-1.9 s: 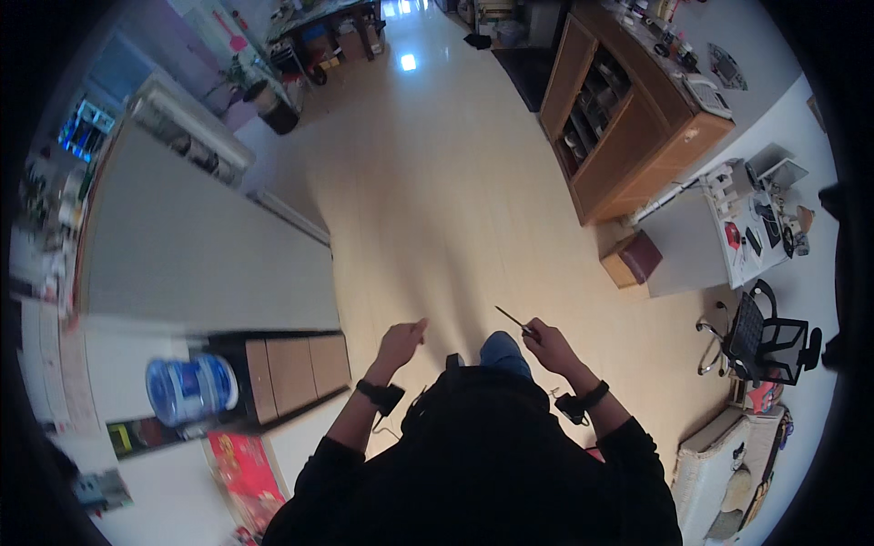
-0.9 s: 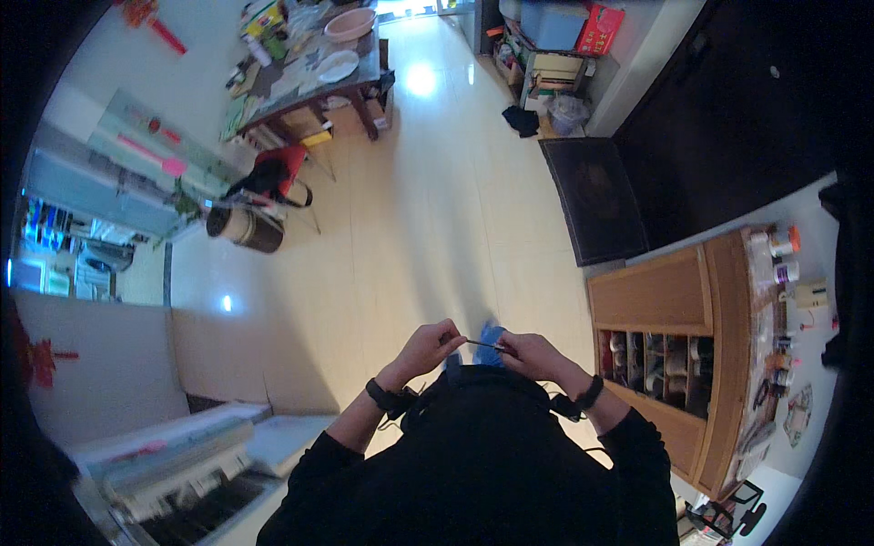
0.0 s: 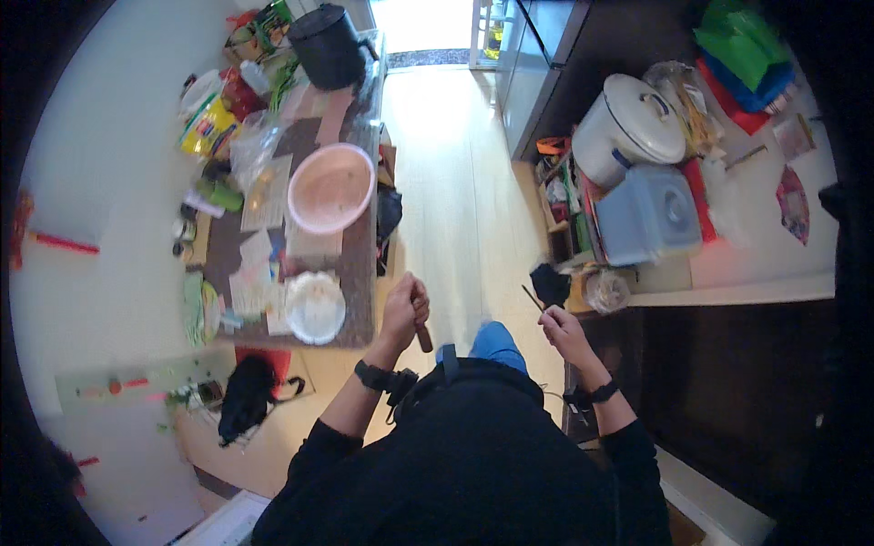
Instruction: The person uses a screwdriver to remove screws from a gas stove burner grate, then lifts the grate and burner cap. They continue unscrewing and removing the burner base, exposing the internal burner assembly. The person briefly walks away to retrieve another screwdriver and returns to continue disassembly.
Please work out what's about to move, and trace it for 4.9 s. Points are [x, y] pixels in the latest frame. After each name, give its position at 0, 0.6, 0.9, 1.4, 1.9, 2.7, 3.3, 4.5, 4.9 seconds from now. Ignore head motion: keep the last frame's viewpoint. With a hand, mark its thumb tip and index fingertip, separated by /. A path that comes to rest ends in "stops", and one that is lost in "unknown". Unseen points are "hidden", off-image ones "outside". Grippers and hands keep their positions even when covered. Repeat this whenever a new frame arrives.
metal-collared screwdriver with dark shaft: [544, 310] [461, 59] [438, 7] outside outside outside outside outside outside
red-handled screwdriver with green collar: [421, 329] [409, 76] [416, 8] outside outside outside outside stops
left hand: [405, 272]/[416, 295] [385, 58]/[395, 61] [394, 3]/[406, 2] outside outside outside outside outside outside
right hand: [541, 315]/[541, 324] [461, 62]/[464, 68] [431, 8]/[435, 12] outside outside outside outside outside outside

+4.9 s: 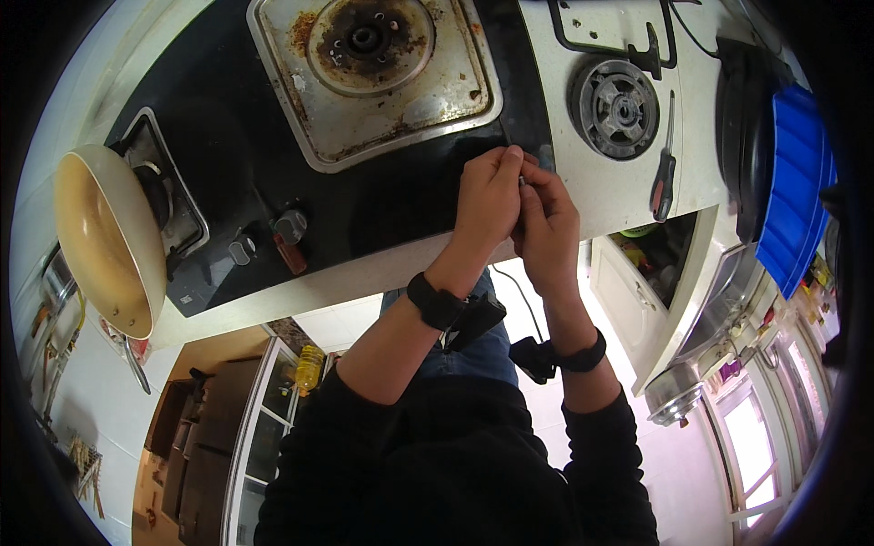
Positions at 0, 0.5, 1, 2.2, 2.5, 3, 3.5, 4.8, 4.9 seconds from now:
metal-collared screwdriver with dark shaft: [520, 180] [524, 190] [530, 179] [534, 164] [493, 157] [500, 155] [528, 156] [625, 157] [657, 222]
stained square metal burner drip tray: [371, 52] [371, 52] [371, 52] [371, 52] [371, 52] [363, 44] [362, 34] [397, 74] [498, 123]
left hand: [512, 147]/[532, 169] [517, 156]/[539, 178] [521, 145]/[540, 164] [470, 155]/[462, 143] [445, 154]/[436, 142] [350, 169]/[378, 171] [338, 153]/[361, 168] [349, 220]/[352, 218] [423, 248]/[415, 240]
right hand: [523, 187]/[511, 168] [530, 193]/[522, 173] [533, 183]/[522, 164] [535, 172]/[523, 154] [497, 165]/[487, 148] [503, 162]/[494, 144] [525, 161]/[515, 147] [577, 167]/[608, 160] [616, 222]/[639, 223]

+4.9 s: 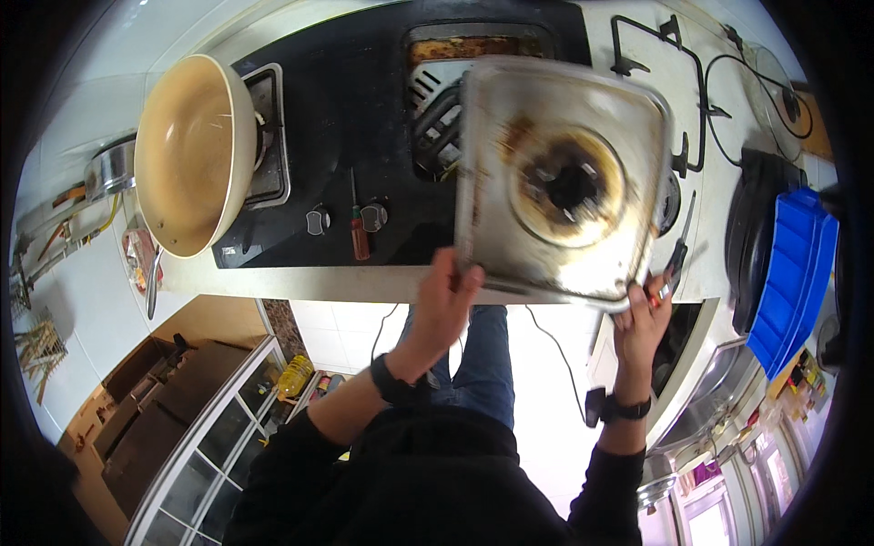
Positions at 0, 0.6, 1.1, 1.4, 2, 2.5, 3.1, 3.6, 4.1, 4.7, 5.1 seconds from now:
metal-collared screwdriver with dark shaft: [664, 291] [647, 360] [648, 357] [642, 367] [655, 362] [702, 301] [706, 300] [618, 351] [576, 327] [601, 295] [608, 290]
stained square metal burner drip tray: [567, 183] [617, 266] [621, 263] [623, 281] [649, 270] [686, 209] stops
left hand: [479, 268]/[471, 263] [535, 316]/[526, 306] [540, 316]/[532, 303] [542, 329]/[536, 316] [567, 312]/[562, 299] [641, 249]/[625, 237] [657, 257]/[640, 244] [553, 317]/[550, 305] [479, 308]/[477, 304] [472, 314]/[461, 325] [470, 317]/[461, 326]
right hand: [631, 287]/[649, 291] [628, 352]/[640, 359] [627, 349]/[640, 356] [620, 363]/[632, 371] [636, 352]/[647, 359] [688, 290]/[692, 300] [692, 290]/[694, 291] [604, 345]/[609, 340] [561, 331]/[564, 322] [586, 295]/[592, 282] [594, 289]/[593, 286]

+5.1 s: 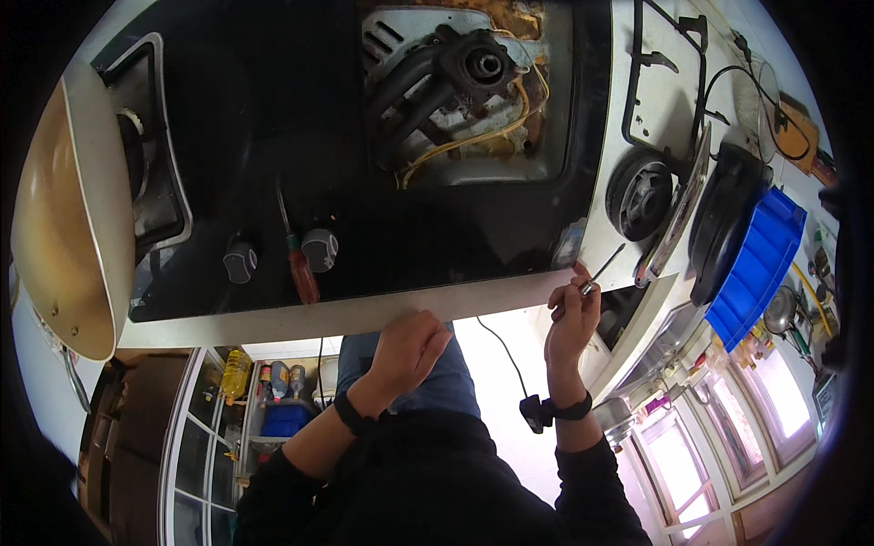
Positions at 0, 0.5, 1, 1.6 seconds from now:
right hand: [572, 284]/[571, 281] [571, 281]/[573, 273] [563, 287]/[572, 269] [583, 284]/[591, 260]

